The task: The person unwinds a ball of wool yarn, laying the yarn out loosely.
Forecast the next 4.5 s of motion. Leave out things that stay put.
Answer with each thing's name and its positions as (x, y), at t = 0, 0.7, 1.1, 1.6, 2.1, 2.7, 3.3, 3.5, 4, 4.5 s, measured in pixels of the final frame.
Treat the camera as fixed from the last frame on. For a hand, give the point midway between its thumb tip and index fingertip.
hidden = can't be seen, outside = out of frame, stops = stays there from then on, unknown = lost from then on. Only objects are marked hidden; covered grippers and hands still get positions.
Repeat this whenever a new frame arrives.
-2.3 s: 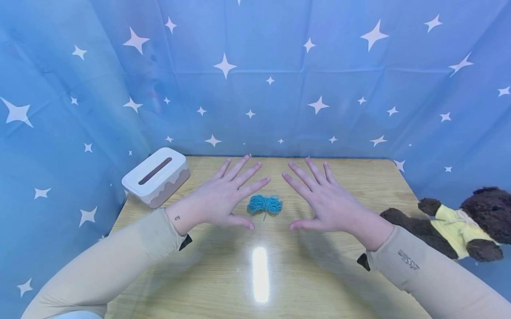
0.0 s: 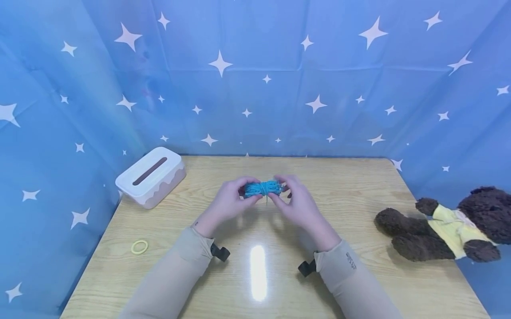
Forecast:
turquoise yarn bundle: (263, 189) (262, 184) (261, 182) (259, 182) (264, 194) (259, 188) (254, 178) (256, 184) stops
left hand: (267, 191) (266, 187) (265, 185) (265, 183) (269, 195) (266, 188) (261, 178) (264, 183) stops
right hand: (278, 187) (272, 196) (269, 197) (273, 193) (296, 178) (312, 179) (320, 189) (329, 179) (345, 171) (321, 202)

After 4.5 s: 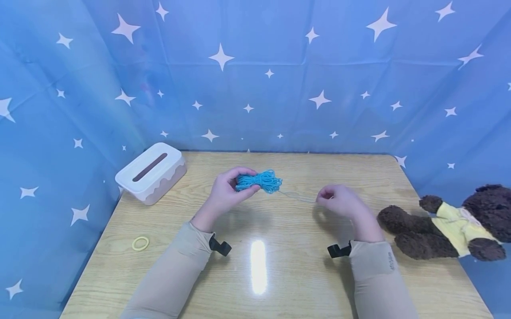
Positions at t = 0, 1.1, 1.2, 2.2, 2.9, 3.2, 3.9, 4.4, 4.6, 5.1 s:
turquoise yarn bundle: (259, 182) (259, 180) (258, 179) (254, 176) (257, 187) (255, 183) (261, 182) (261, 181) (260, 181) (263, 192)
left hand: (263, 183) (264, 181) (263, 180) (259, 177) (264, 188) (260, 183) (266, 182) (266, 183) (267, 182) (270, 194)
right hand: (324, 200) (282, 199) (284, 199) (319, 184) (344, 167) (340, 176) (307, 205) (272, 201) (278, 200) (307, 177)

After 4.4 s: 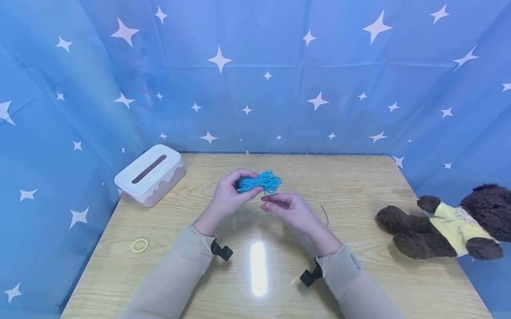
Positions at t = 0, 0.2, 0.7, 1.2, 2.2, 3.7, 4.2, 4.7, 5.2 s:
turquoise yarn bundle: (259, 183) (259, 182) (262, 193) (257, 183) (260, 185) (253, 193) (252, 194) stops
left hand: (265, 185) (266, 183) (269, 195) (262, 184) (268, 185) (269, 199) stops
right hand: (271, 202) (277, 202) (306, 178) (311, 182) (324, 192) (331, 177) (339, 170) (345, 169) (313, 190)

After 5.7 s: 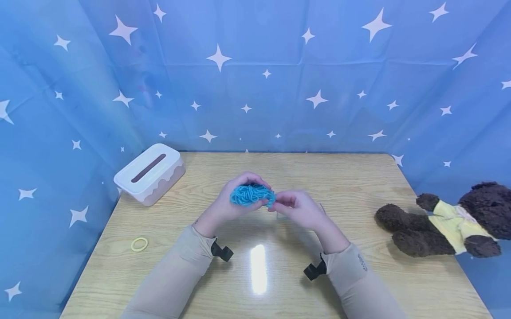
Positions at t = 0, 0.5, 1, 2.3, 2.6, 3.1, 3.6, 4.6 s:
right hand: (277, 203) (293, 190) (319, 177) (327, 198) (287, 193) (281, 195) (306, 183) (346, 171)

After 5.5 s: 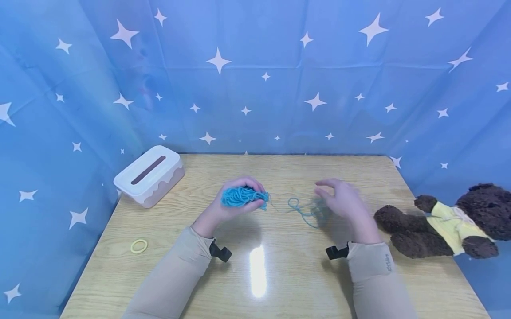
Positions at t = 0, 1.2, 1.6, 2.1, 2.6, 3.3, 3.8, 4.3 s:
right hand: (320, 187) (313, 180) (338, 171) (353, 180) (330, 198) (277, 198) (312, 179) (342, 169)

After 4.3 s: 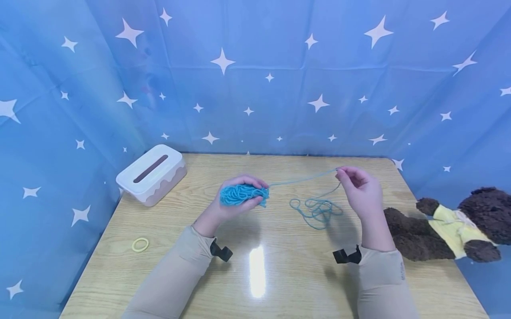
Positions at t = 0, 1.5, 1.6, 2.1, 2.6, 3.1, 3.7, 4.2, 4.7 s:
right hand: (345, 171) (276, 193) (275, 196) (292, 191) (319, 178) (339, 173) (353, 195) (300, 190) (279, 199)

